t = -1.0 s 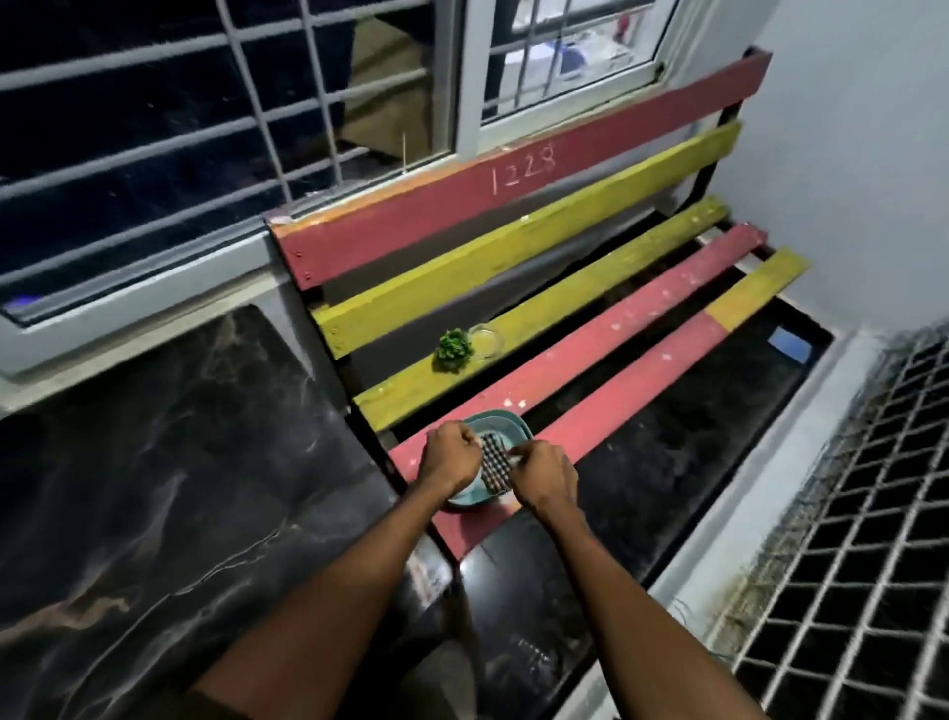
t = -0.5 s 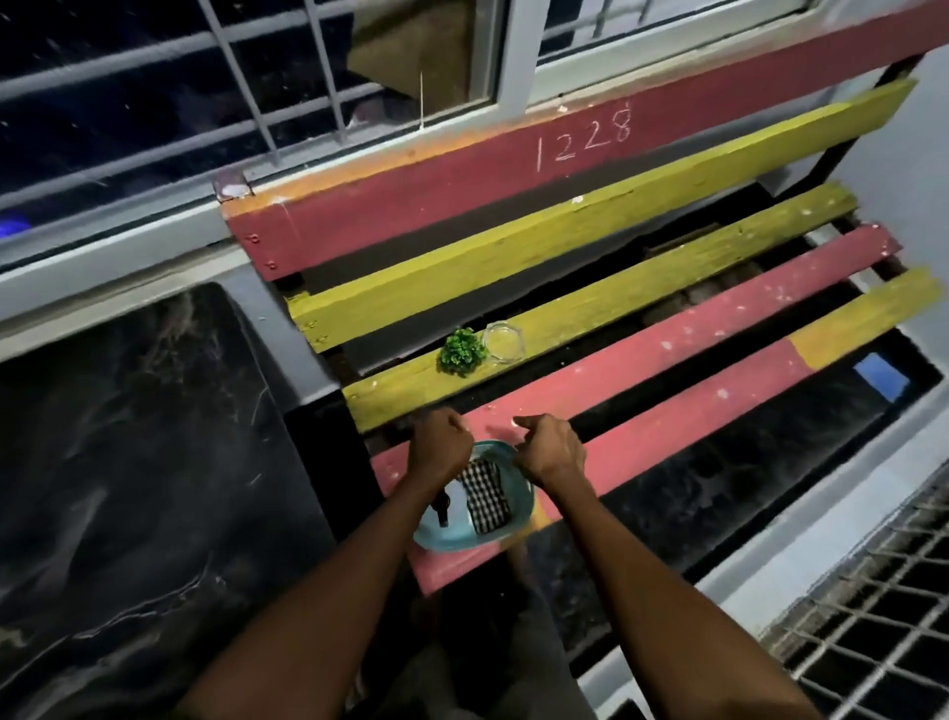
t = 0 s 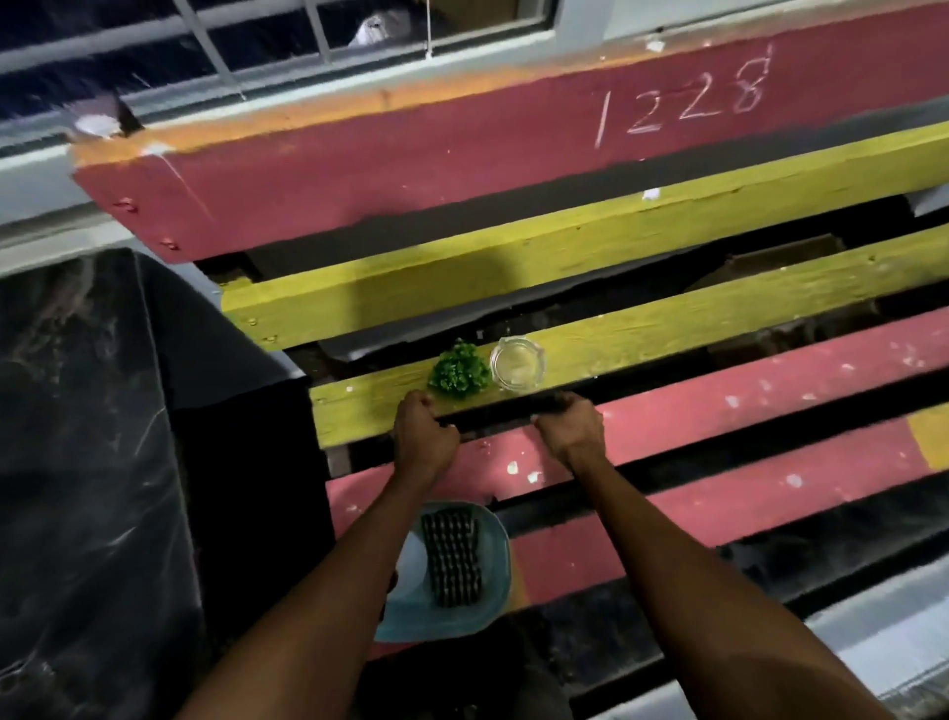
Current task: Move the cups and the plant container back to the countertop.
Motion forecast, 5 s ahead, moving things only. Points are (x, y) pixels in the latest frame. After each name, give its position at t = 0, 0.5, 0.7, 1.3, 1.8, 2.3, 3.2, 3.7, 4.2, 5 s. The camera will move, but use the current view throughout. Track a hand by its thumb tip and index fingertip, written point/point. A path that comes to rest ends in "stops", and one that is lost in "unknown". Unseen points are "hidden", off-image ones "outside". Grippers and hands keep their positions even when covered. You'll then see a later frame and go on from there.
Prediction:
small green potted plant: (460, 371) (466, 366) (475, 363) (447, 373) (261, 461) outside outside outside outside outside
clear glass ashtray: (517, 364) (518, 363) (518, 363) (506, 378) (374, 458) outside outside outside outside (16, 358)
left hand: (452, 432)/(435, 409) (483, 400)/(447, 352) (494, 392)/(460, 351) (459, 402)/(428, 369) (306, 480)/(277, 433) outside outside outside outside outside
right hand: (532, 421)/(542, 407) (531, 372)/(546, 373) (534, 373)/(545, 371) (534, 386)/(539, 383) (415, 462)/(424, 464) outside outside outside outside (31, 367)/(71, 365)

